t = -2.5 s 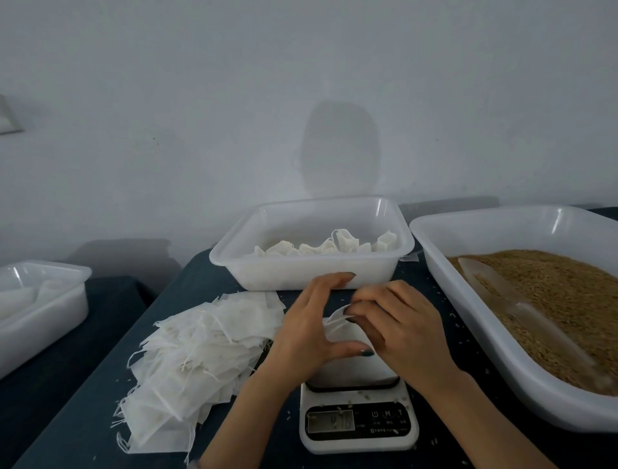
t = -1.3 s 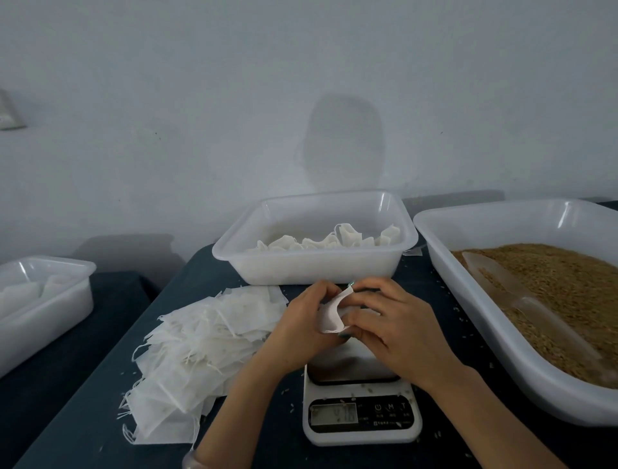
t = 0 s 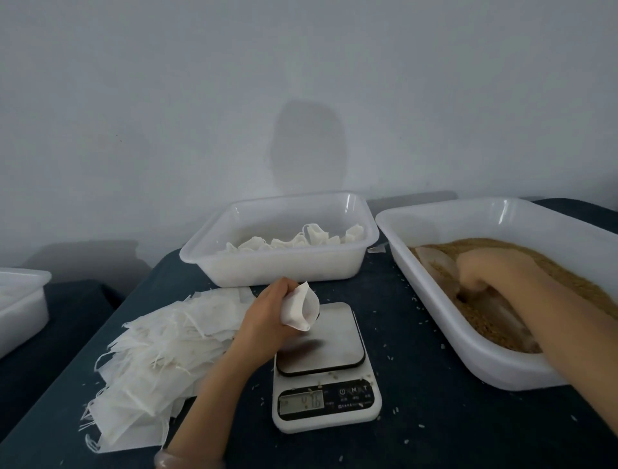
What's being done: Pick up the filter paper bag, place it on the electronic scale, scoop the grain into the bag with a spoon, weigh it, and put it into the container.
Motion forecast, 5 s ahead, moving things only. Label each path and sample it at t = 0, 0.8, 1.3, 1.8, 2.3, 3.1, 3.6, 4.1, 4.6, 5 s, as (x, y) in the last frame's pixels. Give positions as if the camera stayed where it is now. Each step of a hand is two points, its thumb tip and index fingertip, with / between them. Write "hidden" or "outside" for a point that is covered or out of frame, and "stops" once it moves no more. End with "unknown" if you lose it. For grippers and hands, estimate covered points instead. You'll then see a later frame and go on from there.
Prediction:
white filter paper bag: (299, 308) (299, 309) (292, 298) (286, 296) (290, 298) (289, 307) (287, 303) (322, 321) (310, 330) (310, 330)
clear plastic scoop: (468, 288) (454, 276) (455, 255) (370, 254) (358, 257) (340, 238) (394, 242) (463, 285) stops
left hand: (305, 324)/(300, 301) (306, 324)/(300, 302) (311, 302)/(298, 294) (303, 299)/(294, 293) (309, 307)/(300, 291) (308, 305)/(307, 292) (299, 281)/(309, 291) (315, 298)/(327, 290) (262, 271)/(276, 272) (278, 280)/(275, 289)
right hand: (467, 289)/(472, 280) (443, 285)/(428, 273) (445, 245)/(463, 257) (380, 253)/(370, 250) (364, 249)/(355, 241) (347, 226)/(337, 213) (399, 246)/(396, 242) (453, 285)/(478, 286) (328, 294)/(339, 296) (366, 293)/(374, 304)

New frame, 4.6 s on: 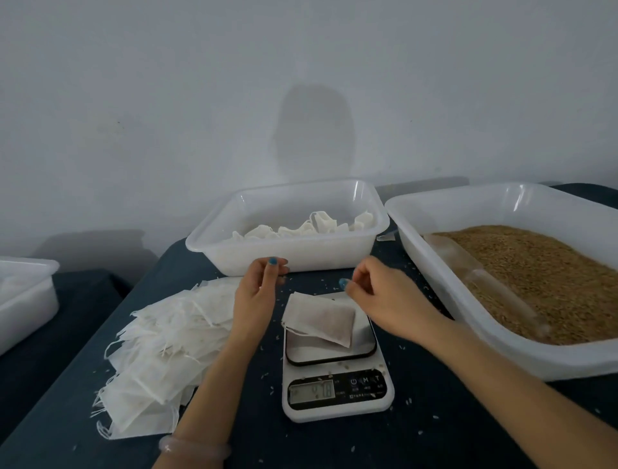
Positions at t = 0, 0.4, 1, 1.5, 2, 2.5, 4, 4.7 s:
white filter paper bag: (320, 318) (320, 318) (315, 313) (247, 272) (298, 194) (293, 225) hidden hidden
white filter paper bag: hidden hidden hidden hidden hidden hidden (289, 264) (332, 278)
left hand: (270, 259)/(284, 261) (286, 268)/(284, 278) (300, 285)/(297, 279) (239, 254)/(251, 253) (294, 196)/(298, 191) (287, 196)/(294, 212) (278, 249)/(275, 247) (325, 261)/(307, 260)
right hand: (338, 283)/(350, 284) (377, 282)/(385, 293) (380, 283)/(386, 293) (376, 283)/(383, 293) (375, 288)/(381, 295) (373, 289)/(381, 296) (363, 282)/(375, 286) (346, 293)/(339, 273)

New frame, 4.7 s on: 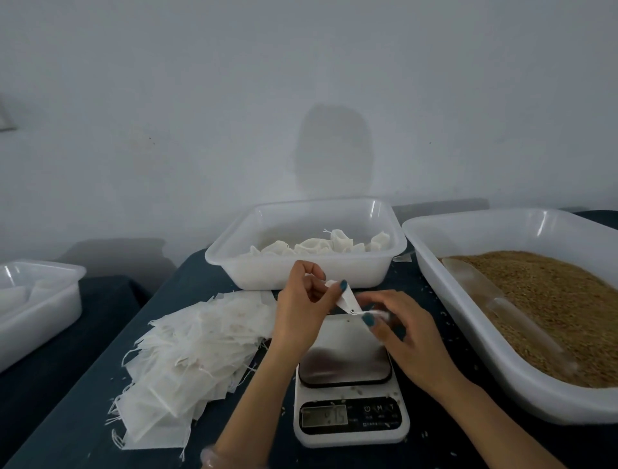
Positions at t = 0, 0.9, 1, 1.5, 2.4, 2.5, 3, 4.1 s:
white filter paper bag: (348, 300) (359, 319) (360, 320) (360, 327) (360, 307) (361, 308) (360, 312) (354, 300)
left hand: (341, 282)/(323, 280) (364, 303)/(360, 292) (365, 303)/(357, 293) (364, 298)/(356, 296) (384, 322)/(366, 275) (386, 338)/(365, 270) (375, 329)/(360, 283) (351, 317)/(340, 293)
right hand: (362, 316)/(356, 296) (360, 319)/(372, 294) (360, 317)/(370, 297) (370, 311)/(373, 301) (373, 309)/(367, 309) (378, 305)/(367, 302) (364, 312)/(365, 320) (372, 316)/(367, 302)

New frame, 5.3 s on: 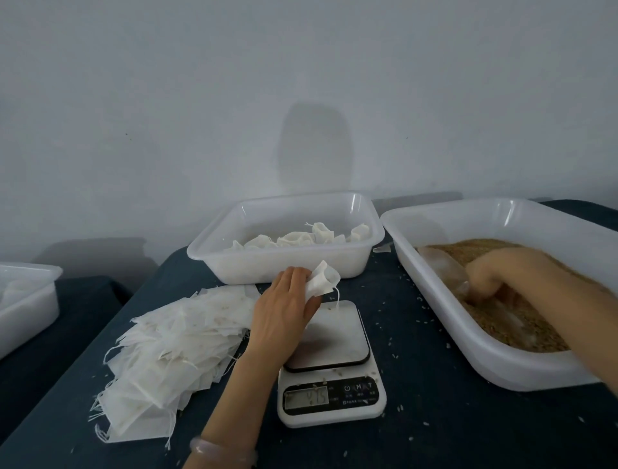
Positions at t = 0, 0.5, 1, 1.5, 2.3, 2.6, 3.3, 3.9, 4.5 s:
white filter paper bag: (321, 281) (320, 283) (320, 283) (323, 284) (308, 277) (311, 283) (311, 289) (317, 300) (318, 299)
clear plastic scoop: (467, 287) (466, 253) (517, 267) (498, 278) (474, 250) (422, 243) (382, 250) (370, 247) (372, 243)
left hand: (315, 296)/(307, 283) (317, 298)/(309, 281) (316, 298)/(308, 283) (318, 298)/(310, 284) (315, 279)/(310, 279) (319, 285)/(312, 282) (324, 295)/(310, 277) (336, 305)/(322, 280) (336, 300)/(323, 278)
right hand: (470, 298)/(481, 297) (455, 261)/(470, 259) (507, 288)/(507, 269) (494, 288)/(496, 282) (471, 250)/(471, 264) (433, 250)/(420, 252) (405, 239)/(383, 238) (388, 223)/(366, 224) (391, 215)/(371, 217)

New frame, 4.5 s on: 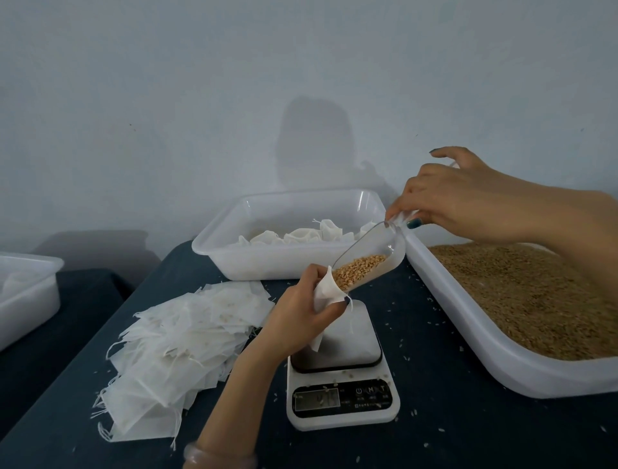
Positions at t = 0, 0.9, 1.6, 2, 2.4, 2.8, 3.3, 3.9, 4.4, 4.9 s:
white filter paper bag: (327, 298) (322, 293) (332, 302) (324, 315) (318, 321) (318, 321) (322, 323) (277, 270) (308, 217) (294, 228)
clear plastic scoop: (389, 242) (408, 259) (491, 289) stops
left hand: (348, 300)/(334, 276) (334, 290)/(339, 286) (329, 284)/(343, 277) (312, 264)/(316, 259) (265, 259)/(277, 263) (290, 261)/(283, 293) (322, 304)/(302, 314) (270, 248)/(265, 238) (296, 213)/(300, 207) (272, 210)/(284, 225)
right hand: (409, 213)/(387, 215) (435, 256)/(411, 260) (490, 286)/(509, 298) (374, 256)/(372, 253) (377, 281)/(377, 292) (377, 283)/(377, 298) (376, 283)/(376, 299) stops

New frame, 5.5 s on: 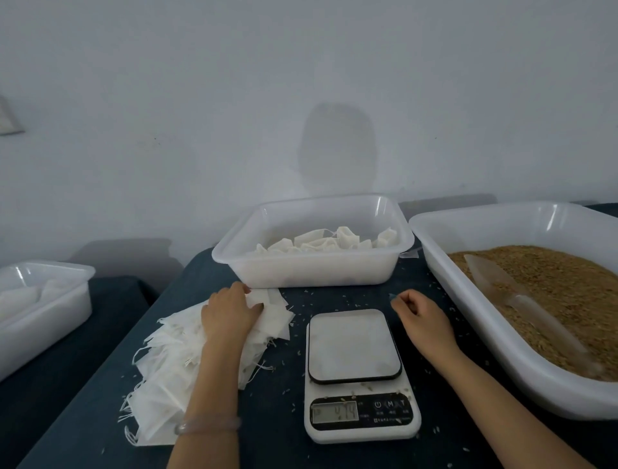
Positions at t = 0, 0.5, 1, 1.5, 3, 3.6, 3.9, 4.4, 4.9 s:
white filter paper bag: (261, 304) (285, 284) (260, 240) (366, 273) (363, 305) (355, 292) (354, 301) (357, 300) (363, 300)
left hand: (258, 301)/(245, 289) (271, 259)/(268, 275) (237, 264)/(247, 260) (345, 276)/(335, 270) (364, 288)/(363, 282) (350, 274)/(349, 274) (359, 281)/(359, 278) (351, 278)/(354, 276) (386, 319)/(366, 270)
right hand: (390, 297)/(391, 309) (389, 296)/(390, 308) (388, 294)/(389, 308) (372, 297)/(375, 298) (376, 290)/(381, 292) (380, 288)/(372, 287) (372, 297)/(365, 301) (376, 294)/(371, 294) (377, 292)/(376, 290)

